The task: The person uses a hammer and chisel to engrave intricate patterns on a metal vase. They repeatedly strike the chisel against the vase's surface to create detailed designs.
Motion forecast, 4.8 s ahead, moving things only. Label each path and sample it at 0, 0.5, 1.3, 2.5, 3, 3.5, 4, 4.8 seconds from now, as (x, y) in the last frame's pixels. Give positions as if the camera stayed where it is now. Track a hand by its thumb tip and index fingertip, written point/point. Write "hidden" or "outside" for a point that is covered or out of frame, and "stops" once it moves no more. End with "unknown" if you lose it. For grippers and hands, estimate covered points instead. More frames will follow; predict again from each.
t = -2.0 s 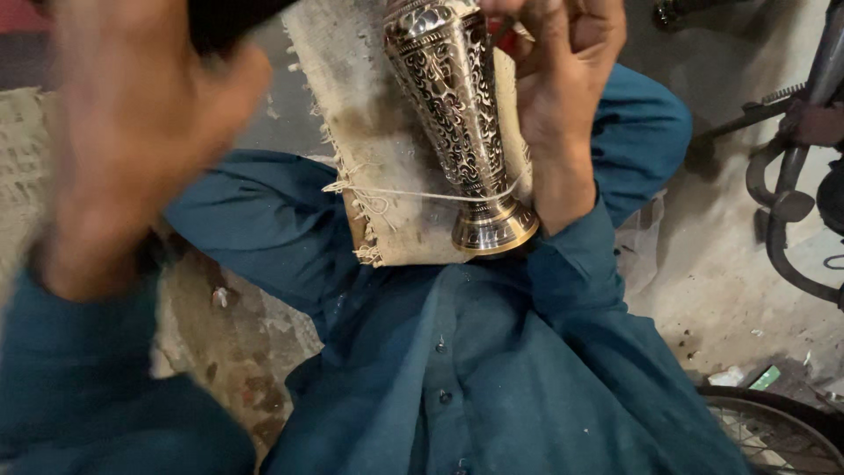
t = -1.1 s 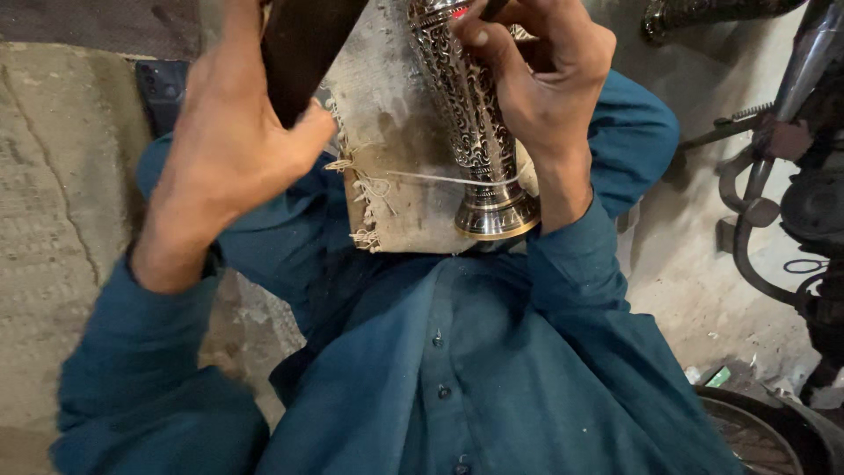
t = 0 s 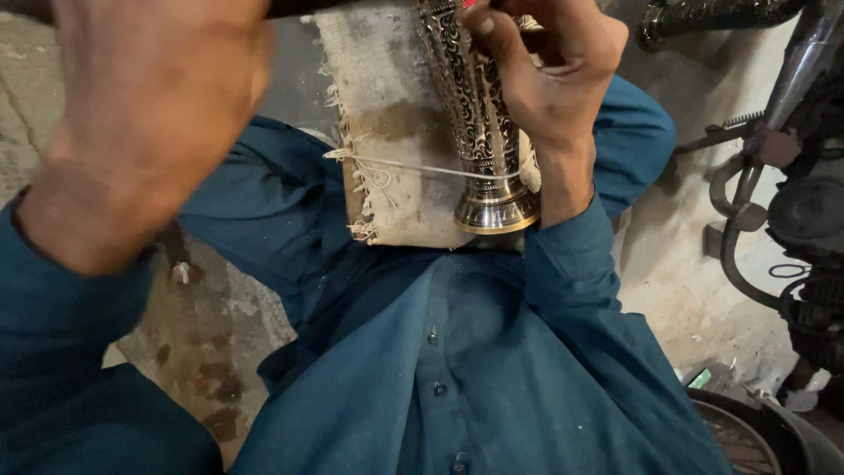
wooden mallet stick: (290, 5) hidden hidden (296, 36) (299, 145) (299, 145) (285, 99) (312, 49)
engraved metal vase: (475, 108) (475, 108) (475, 108) (475, 108) (475, 108) (471, 88) (454, 83) (454, 83)
left hand: (227, 29)/(242, 14) (278, 19)/(264, 8) outside/(228, 1) (263, 133)/(241, 49) (442, 226)/(467, 182) (453, 238)/(473, 162) (301, 159)/(257, 88) (298, 79)/(274, 10)
right hand: (485, 2)/outside (483, 5)/outside outside (615, 6)/outside outside outside outside outside

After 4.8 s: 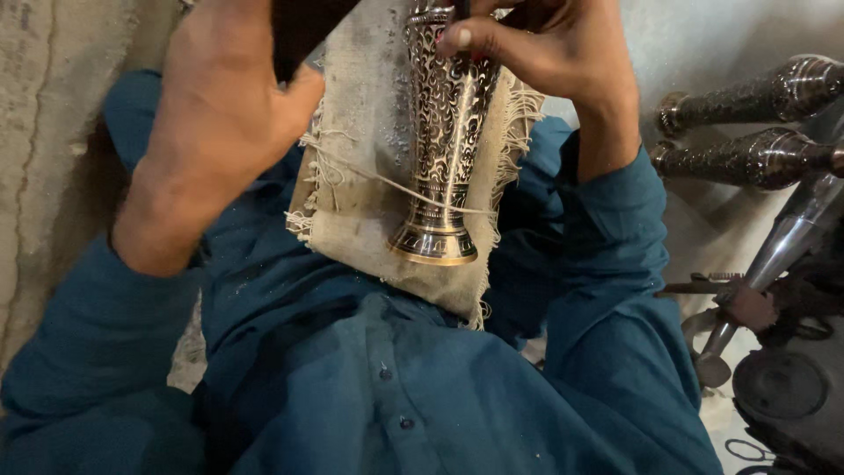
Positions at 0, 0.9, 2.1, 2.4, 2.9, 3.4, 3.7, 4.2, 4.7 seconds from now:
wooden mallet stick: (309, 26) (323, 9) outside outside (302, 1) (245, 13) (294, 92) (263, 103) (263, 103)
metal chisel: (463, 16) (457, 18) (457, 5) outside (445, 8) (485, 24) (503, 31) hidden hidden
white string: (396, 186) (396, 186) (396, 186) (396, 186) (396, 186) (396, 186) (396, 186) (396, 186) (434, 200)
left hand: (297, 60)/outside (263, 42)/outside (288, 17)/outside (295, 37)/outside (256, 43)/outside (266, 85)/(230, 6) (274, 143)/(282, 75) (353, 151)/(362, 112) (401, 267)/(406, 189)
right hand: (463, 33)/(471, 28) (460, 40)/(464, 22) (462, 38)/(461, 15) (466, 19)/outside (455, 42)/(449, 17) outside (538, 41)/(564, 28) (533, 59)/(565, 61) (483, 237)/(488, 209)

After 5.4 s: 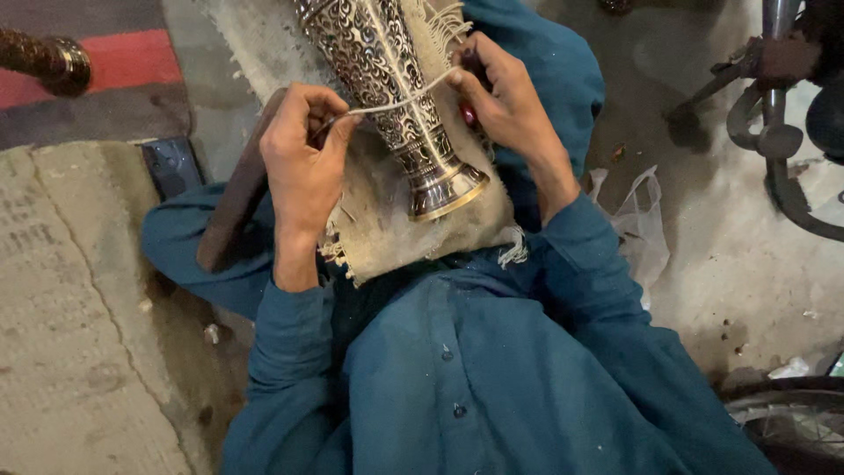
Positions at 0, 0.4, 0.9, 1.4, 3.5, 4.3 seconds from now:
wooden mallet stick: (243, 185) (243, 185) (243, 185) (280, 121) hidden (273, 85)
metal chisel: hidden hidden (526, 101) (516, 107) (468, 115) (466, 113)
engraved metal vase: (389, 90) (389, 90) (379, 84) (415, 139) stops
white string: (400, 103) (392, 90) (360, 106) stops
left hand: (355, 115)/(338, 106) (362, 124)/(337, 115) (486, 219)/(504, 187) (281, 166)/(281, 146) unknown
right hand: (450, 69)/(459, 72) (442, 73)/(455, 52) (517, 106)/(513, 96) (503, 123)/(508, 98) (454, 124)/(465, 93) (451, 126)/(461, 98)

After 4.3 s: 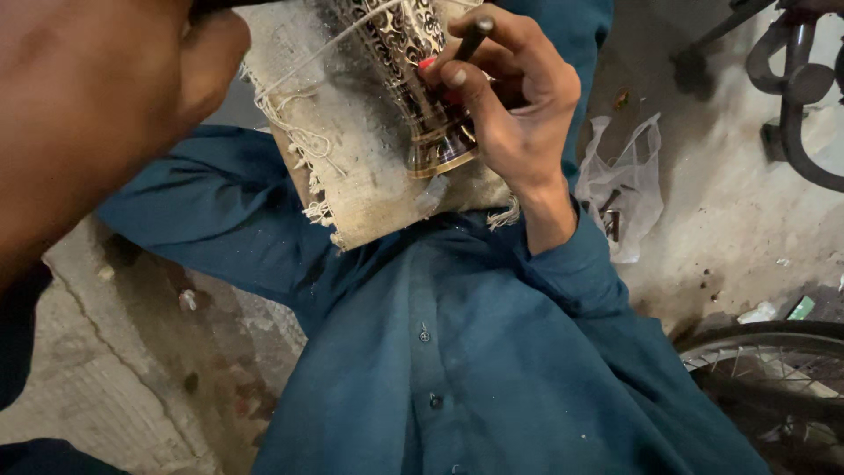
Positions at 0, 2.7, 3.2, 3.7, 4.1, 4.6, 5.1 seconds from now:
wooden mallet stick: (231, 4) hidden hidden outside (217, 92) (221, 120) (221, 120)
metal chisel: (468, 46) (457, 48) (453, 39) (466, 20) outside outside outside
engraved metal vase: (414, 77) (414, 77) (414, 77) (414, 77) (414, 77) (412, 39) (407, 47)
right hand: (450, 63)/(464, 26) (445, 65)/(451, 21) (439, 62)/(444, 19) (464, 34)/(459, 7) (534, 9)/outside outside (502, 7)/outside

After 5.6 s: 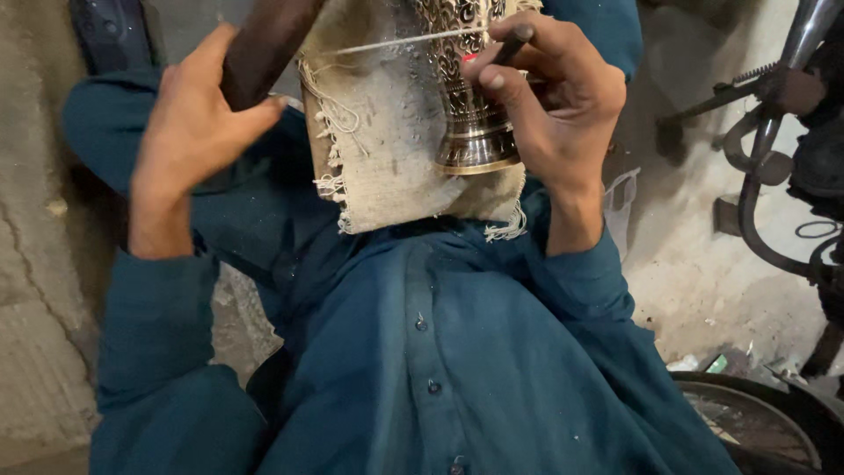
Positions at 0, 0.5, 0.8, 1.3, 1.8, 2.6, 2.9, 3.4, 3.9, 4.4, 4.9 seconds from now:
wooden mallet stick: (270, 42) (333, 35) (373, 35) (369, 33) (393, 29) (245, 23) (279, 36) (267, 26) (324, 17) (259, 6) outside
left hand: (282, 105)/(251, 35) (314, 67)/outside (287, 61)/(311, 1) (276, 66)/(298, 21) (256, 55)/(273, 36) (235, 49)/(218, 8) (272, 76)/outside (292, 57)/(263, 46) (258, 65)/(240, 33) (284, 26)/(259, 12) (238, 15)/outside
right hand: (488, 61)/(502, 29) (495, 53)/(508, 19) (487, 56)/(505, 20) (490, 55)/(509, 17) (490, 55)/(503, 13) (489, 52)/(508, 8) (510, 47)/(514, 23) (500, 50)/(522, 5) (483, 58)/(512, 8) (480, 59)/(508, 10) (480, 59)/(504, 6)

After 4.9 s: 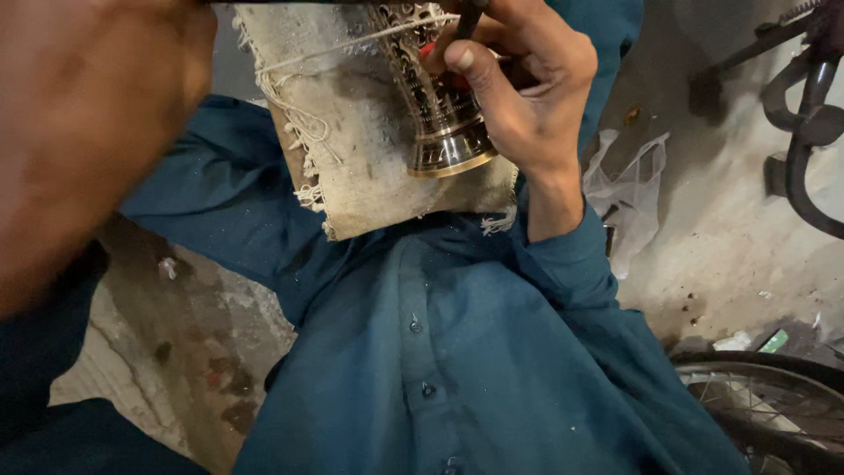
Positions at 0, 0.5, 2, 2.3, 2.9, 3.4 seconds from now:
wooden mallet stick: (218, 8) outside outside outside outside outside
metal chisel: (466, 24) (467, 18) (452, 35) (448, 39) (441, 37) (446, 24)
left hand: (197, 38)/(186, 22) (210, 23)/(196, 6) (185, 26)/outside (163, 24)/(159, 10) outside (165, 10)/outside
right hand: (454, 45)/outside (452, 37)/outside (435, 57)/(450, 7) (434, 59)/(446, 7) (430, 55)/(430, 23) (433, 49)/outside

